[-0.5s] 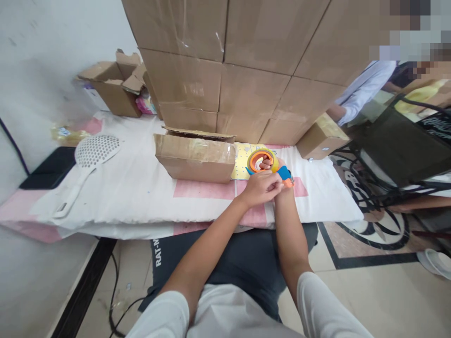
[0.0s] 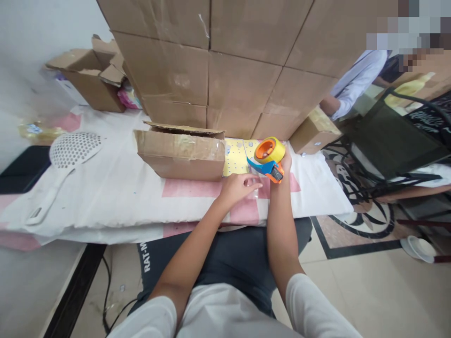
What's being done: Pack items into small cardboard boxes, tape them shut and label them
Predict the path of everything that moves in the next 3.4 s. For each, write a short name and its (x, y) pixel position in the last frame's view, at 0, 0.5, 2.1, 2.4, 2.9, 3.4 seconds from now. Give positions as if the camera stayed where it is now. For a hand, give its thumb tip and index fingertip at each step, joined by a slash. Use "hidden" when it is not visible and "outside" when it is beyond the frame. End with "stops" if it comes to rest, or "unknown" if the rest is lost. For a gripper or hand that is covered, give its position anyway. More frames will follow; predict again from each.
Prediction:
strip of clear tape: (254, 183) (254, 175) (125, 129) (155, 135) (155, 137) (162, 138)
left hand: (261, 185)/(258, 181) (251, 179)/(252, 168) unknown

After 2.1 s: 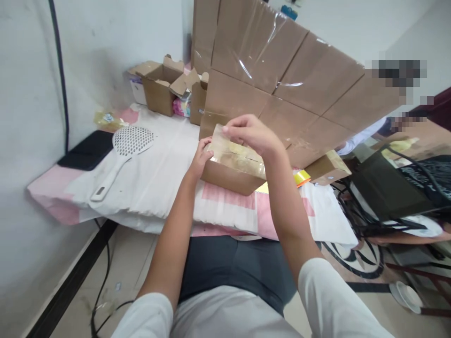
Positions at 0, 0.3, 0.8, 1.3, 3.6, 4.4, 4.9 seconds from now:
taped brown cardboard box: hidden (230, 169) (231, 169) (233, 167) (226, 171) (219, 167) (217, 166)
right hand: (220, 131)/(231, 140) (216, 142)/(222, 146) (215, 143)/(220, 141) (214, 141)/(221, 147) (274, 167)/(273, 165) (259, 191)/(260, 189) (257, 194)/(257, 191)

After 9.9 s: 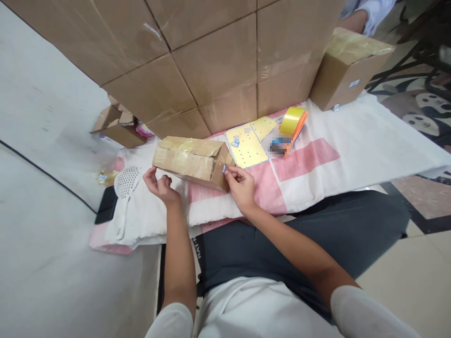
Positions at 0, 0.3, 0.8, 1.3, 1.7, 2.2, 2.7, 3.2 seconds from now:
taped brown cardboard box: (193, 162) (193, 162) (193, 162) (184, 167) (185, 165) (185, 165) (187, 166) (184, 171)
small blue and white sticker: (224, 169) (227, 169) (225, 170) (211, 177) (213, 174) (213, 173) (215, 174) (218, 181)
left hand: (166, 180)/(157, 172) (167, 179)/(159, 171) (169, 179)/(159, 172) (155, 179)/(146, 172) (155, 177)/(149, 169) (156, 178)/(148, 169) (157, 179)/(150, 172) (160, 180)/(152, 172)
right hand: (225, 171)/(224, 167) (228, 169)/(228, 167) (225, 171)/(221, 171) (216, 190)/(209, 177) (217, 188)/(207, 178) (215, 189)/(206, 182) (219, 185)/(210, 174) (208, 205)/(220, 150)

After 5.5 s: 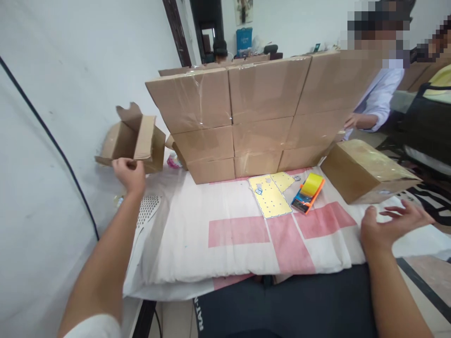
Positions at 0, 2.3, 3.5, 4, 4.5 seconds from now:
cardboard box with purple item: (134, 144) (218, 200) (233, 213) (232, 203) (227, 207)
left hand: (140, 167)/(134, 167) (214, 194)/(205, 198) (211, 245)/(207, 208) (214, 212)/(208, 200) (231, 222)/(225, 209)
right hand: (360, 206)/(398, 198) (235, 219)/(243, 184) (258, 199)/(250, 194) (258, 196)/(254, 177) (321, 183)/(340, 175)

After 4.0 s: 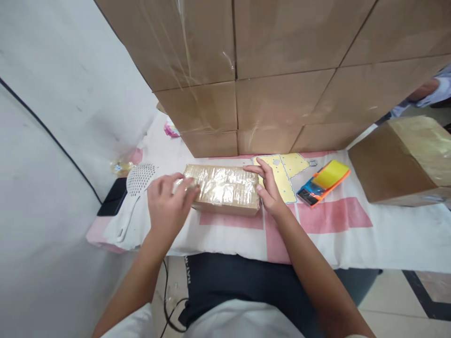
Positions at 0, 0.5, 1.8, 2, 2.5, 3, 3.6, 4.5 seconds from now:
orange and blue tape dispenser with yellow roll: (323, 183) (323, 183) (312, 195) (317, 197) (306, 199) (312, 200) (319, 202) (285, 286)
strip of clear tape: hidden hidden hidden (294, 227) (285, 231) (302, 236) (275, 234) (182, 206)
left hand: (204, 195)/(197, 181) (223, 207)/(218, 192) (300, 218)/(297, 221) (298, 227)/(295, 227) (295, 229)/(288, 228) (305, 239)/(300, 238) (277, 230)/(271, 212) (174, 200)/(168, 186)
right hand: (257, 185)/(256, 159) (348, 178)/(381, 170) (335, 190)/(323, 204) (351, 190)/(330, 201) (327, 197)/(307, 196) unknown

